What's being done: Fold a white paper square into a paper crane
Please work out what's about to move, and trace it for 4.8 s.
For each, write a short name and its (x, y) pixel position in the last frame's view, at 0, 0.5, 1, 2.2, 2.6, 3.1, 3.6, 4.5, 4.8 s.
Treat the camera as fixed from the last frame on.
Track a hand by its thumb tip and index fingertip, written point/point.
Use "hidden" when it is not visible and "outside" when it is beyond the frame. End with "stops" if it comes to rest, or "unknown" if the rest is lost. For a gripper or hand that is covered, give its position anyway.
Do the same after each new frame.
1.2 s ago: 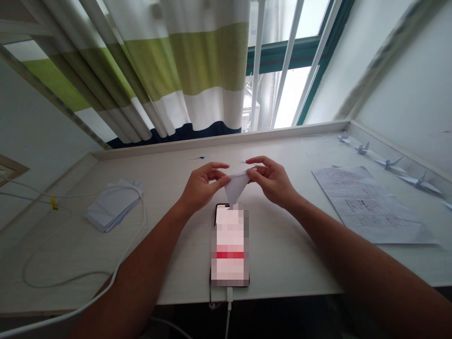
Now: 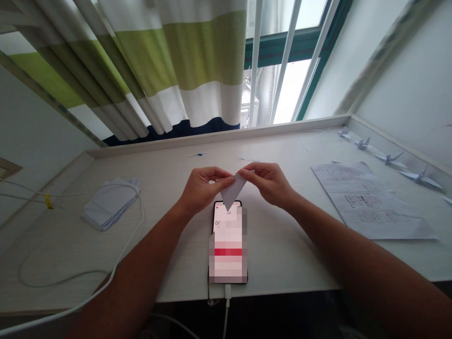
white folded paper triangle: (232, 191) (229, 186) (232, 180) (234, 167) (234, 170) (235, 175) (235, 176) stops
left hand: (236, 179)/(233, 178) (233, 173)/(230, 171) (235, 179)/(234, 167) (227, 170)/(230, 166) (228, 172)/(230, 170) (234, 178)/(236, 175) (234, 178)/(234, 176) (230, 173)/(229, 174) (229, 173)/(229, 173)
right hand: (238, 171)/(236, 178) (238, 176)/(234, 163) (241, 166)/(242, 170) (242, 168)/(239, 162) (242, 170)/(239, 169) (239, 176)/(235, 177) (238, 176)/(235, 177) (240, 171)/(241, 170) (243, 169)/(242, 168)

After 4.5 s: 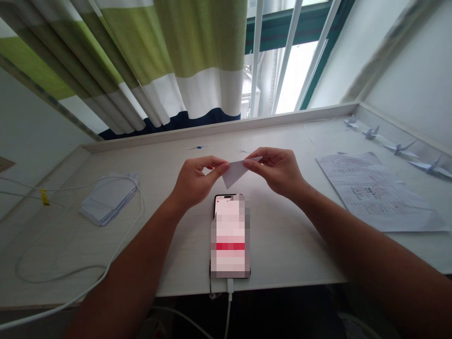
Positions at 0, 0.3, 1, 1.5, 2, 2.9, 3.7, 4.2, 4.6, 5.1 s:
white folded paper triangle: (234, 171) (236, 171) (239, 178) (242, 178) (244, 179) (241, 179) (244, 184) (244, 183) (244, 183) (241, 181)
left hand: (231, 165)/(230, 166) (230, 165)/(230, 165) (237, 170)/(236, 168) (240, 172)/(238, 170) (241, 174)/(241, 173) (240, 173)/(237, 173) stops

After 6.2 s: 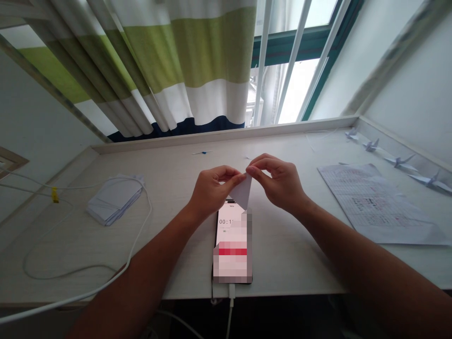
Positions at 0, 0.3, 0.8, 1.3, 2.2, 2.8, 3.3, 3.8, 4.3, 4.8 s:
white folded paper triangle: (242, 191) (244, 190) (247, 187) (254, 177) (245, 161) (241, 159) (243, 172) (244, 172) (245, 174) (241, 175)
left hand: (247, 177)/(244, 178) (246, 178)/(242, 178) (246, 178)/(241, 180) (246, 180)/(242, 180) (231, 174)/(236, 170) (235, 179)/(241, 174) (241, 176)/(245, 173) (241, 178)/(245, 176) (241, 177)/(243, 176) (237, 173)/(239, 171)
right hand: (244, 169)/(247, 174) (248, 166)/(250, 173) (250, 162)/(252, 169) (260, 153)/(259, 159) (255, 166)/(257, 161) (253, 172)/(256, 172) (247, 177)/(242, 176) (249, 174)/(246, 175) (249, 173)/(247, 173) (254, 168)/(252, 167)

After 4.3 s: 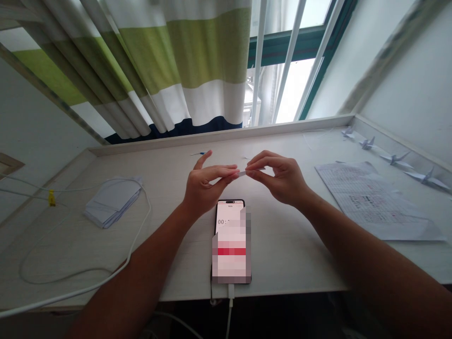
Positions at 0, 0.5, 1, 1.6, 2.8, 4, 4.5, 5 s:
white folded paper triangle: (242, 173) (238, 175) (239, 179) (241, 181) (237, 191) (245, 179) (245, 177) (243, 172)
left hand: (238, 177)/(240, 176) (234, 173)/(236, 171) (235, 171)/(234, 170) (237, 171)/(235, 172) (242, 177)/(241, 175) (238, 177)/(233, 178) (236, 176)/(232, 178) (230, 168)/(225, 170)
right hand: (246, 173)/(244, 172) (251, 168)/(249, 166) (249, 168)/(248, 162) (251, 164)/(249, 161) (240, 174)/(241, 175) (253, 160)/(255, 161) (253, 161)/(255, 162) (256, 155)/(258, 156)

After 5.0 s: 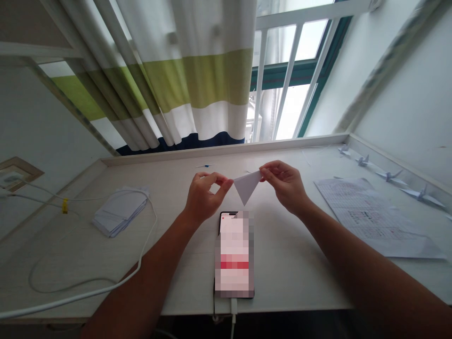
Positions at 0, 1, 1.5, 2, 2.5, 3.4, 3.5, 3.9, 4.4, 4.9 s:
white folded paper triangle: (246, 186) (237, 185) (241, 196) (240, 196) (242, 208) (239, 184) stops
left hand: (234, 182)/(229, 183) (234, 178)/(227, 171) (241, 190)/(236, 177) (239, 186)/(233, 179) (245, 196)/(243, 192) (233, 178)/(226, 169) (235, 179)/(229, 169) (235, 180)/(231, 172) (232, 180)/(232, 175) (231, 179)/(231, 178)
right hand: (259, 171)/(260, 172) (251, 181)/(252, 182) (245, 192)/(245, 190) (245, 195)/(243, 185) (244, 194)/(244, 196) (249, 181)/(253, 173) (249, 181)/(253, 172) (250, 179)/(253, 175) (249, 179)/(251, 178) (249, 180)/(251, 178)

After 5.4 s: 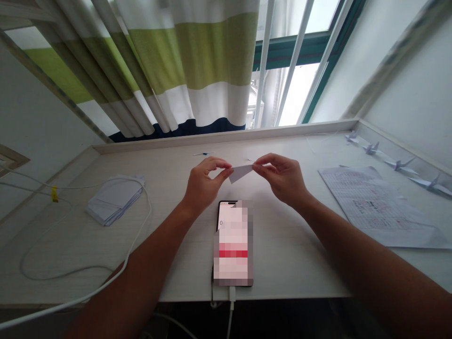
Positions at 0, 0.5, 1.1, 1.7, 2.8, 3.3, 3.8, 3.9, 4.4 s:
white folded paper triangle: (239, 171) (240, 173) (240, 175) (238, 177) (244, 174) (243, 178) (245, 179) stops
left hand: (234, 169)/(233, 167) (234, 168)/(232, 169) (238, 173)/(236, 170) (236, 172)/(236, 170) (242, 176)/(241, 173) (244, 179)/(244, 176) (241, 176)/(240, 174) stops
right hand: (251, 166)/(253, 166) (252, 166)/(255, 165) (250, 169)/(251, 168) (250, 169)/(252, 168) (249, 175)/(248, 174) (247, 178)/(247, 176) (250, 173)/(249, 171) (252, 170)/(250, 169) (253, 168)/(252, 167)

